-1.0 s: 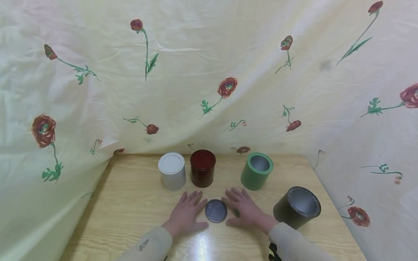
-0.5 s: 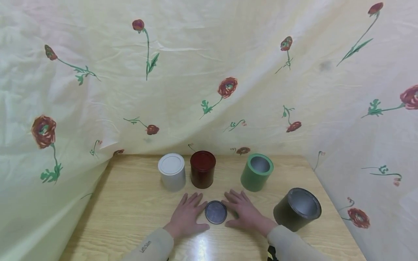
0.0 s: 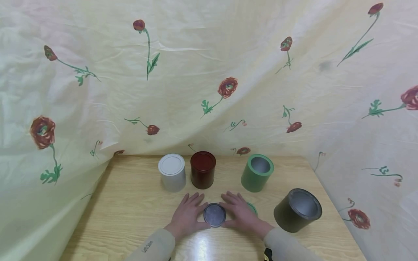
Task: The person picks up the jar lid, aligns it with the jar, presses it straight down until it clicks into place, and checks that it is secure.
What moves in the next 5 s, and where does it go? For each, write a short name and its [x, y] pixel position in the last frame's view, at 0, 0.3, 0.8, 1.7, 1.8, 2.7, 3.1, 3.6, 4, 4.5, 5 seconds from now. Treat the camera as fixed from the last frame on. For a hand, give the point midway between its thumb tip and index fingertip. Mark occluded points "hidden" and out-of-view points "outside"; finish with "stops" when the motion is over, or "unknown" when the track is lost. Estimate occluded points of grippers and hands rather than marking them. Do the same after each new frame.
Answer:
black round lid: [214, 215] [215, 215] [215, 211] [220, 200] [221, 199] [234, 188] [241, 184] [251, 180] [263, 180] [276, 183] [283, 185]
left hand: [216, 214] [216, 215] [216, 212] [221, 201] [222, 200] [234, 188] [241, 183] [252, 180] [263, 178] [276, 182] [283, 185]
right hand: [227, 214] [227, 215] [228, 211] [234, 202] [235, 200] [248, 189] [255, 185] [265, 182] [277, 182] [290, 185] [298, 189]

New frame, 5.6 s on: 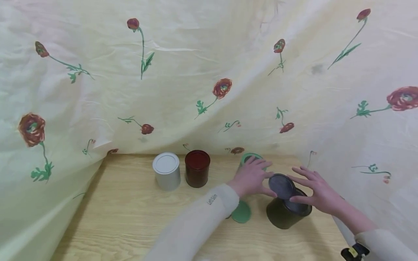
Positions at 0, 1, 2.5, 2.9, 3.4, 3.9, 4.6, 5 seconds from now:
black round lid: [282, 186] [291, 196] [294, 201] stops
left hand: [283, 185] [293, 195] [294, 201] stops
right hand: [297, 189] [305, 197] [308, 203] stops

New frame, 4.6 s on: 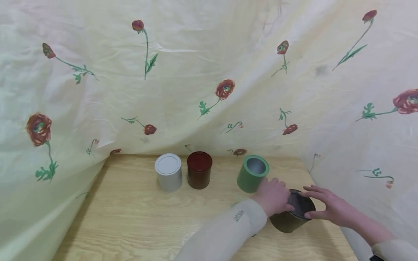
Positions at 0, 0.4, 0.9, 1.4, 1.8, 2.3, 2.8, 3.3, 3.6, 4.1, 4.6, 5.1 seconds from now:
left hand: [297, 206] [299, 203] [290, 197] [267, 190] [255, 192] [245, 197] [241, 203] [241, 208] stops
right hand: [310, 206] [311, 207] [306, 200] [288, 195] [277, 197] [264, 203] [255, 210] [252, 215] stops

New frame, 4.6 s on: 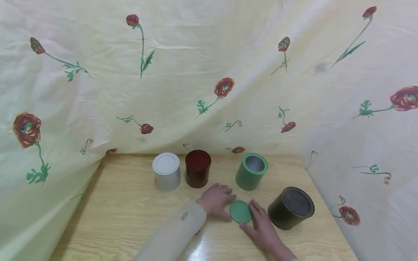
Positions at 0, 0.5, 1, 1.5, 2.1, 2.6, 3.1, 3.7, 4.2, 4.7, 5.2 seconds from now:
green round lid: [240, 212] [241, 212] [239, 213] [238, 213] [235, 209] [235, 204] [236, 200] [239, 194] [242, 188] [247, 180] [252, 177]
left hand: [241, 208] [240, 209] [240, 210] [239, 211] [237, 207] [236, 202] [237, 197] [240, 192] [242, 185] [248, 178] [252, 176]
right hand: [252, 213] [252, 214] [250, 215] [249, 215] [247, 211] [248, 206] [249, 202] [253, 197] [255, 190] [260, 184] [266, 179]

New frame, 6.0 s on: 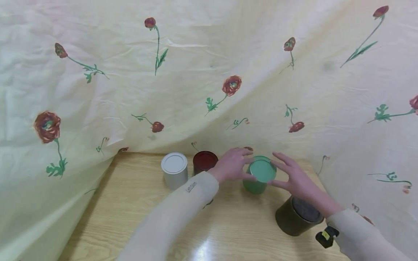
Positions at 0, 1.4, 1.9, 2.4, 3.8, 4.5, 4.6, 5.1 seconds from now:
green round lid: [263, 171] [263, 158] [262, 160] stops
left hand: [263, 170] [263, 158] stops
right hand: [277, 172] [276, 159] [275, 161] stops

